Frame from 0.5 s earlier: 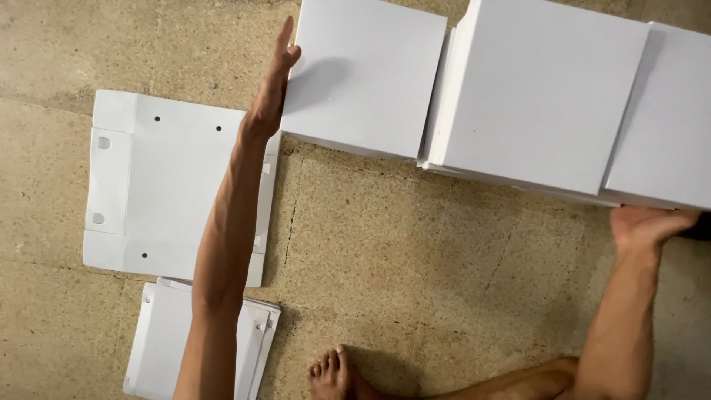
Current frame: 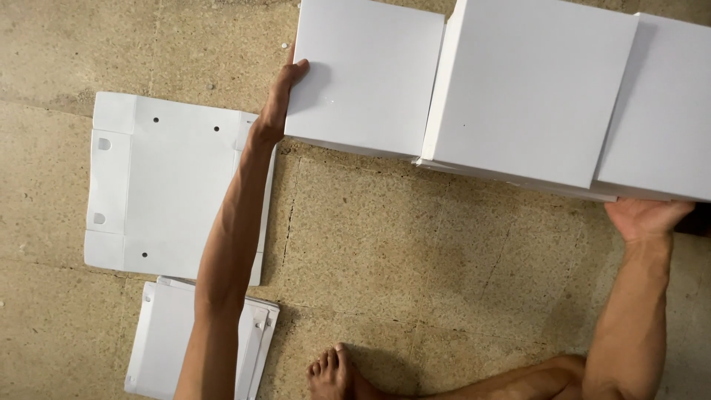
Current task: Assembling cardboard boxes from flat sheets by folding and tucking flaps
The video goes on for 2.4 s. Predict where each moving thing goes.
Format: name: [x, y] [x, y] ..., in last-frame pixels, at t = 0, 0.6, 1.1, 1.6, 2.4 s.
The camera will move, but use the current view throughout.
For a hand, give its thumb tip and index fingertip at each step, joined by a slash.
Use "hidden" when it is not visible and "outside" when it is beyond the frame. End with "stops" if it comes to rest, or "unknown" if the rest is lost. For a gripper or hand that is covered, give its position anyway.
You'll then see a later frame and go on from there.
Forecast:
assembled white cardboard box: [366, 77] [352, 70] stops
left hand: [301, 68]/[297, 37] [270, 73]/[280, 32] [233, 204]/[212, 181] [252, 222]/[212, 205] [248, 221]/[214, 203]
right hand: [708, 178]/[653, 147] [702, 196]/[656, 164] [462, 225]/[465, 218] [221, 143]/[228, 101] [223, 118]/[234, 97]

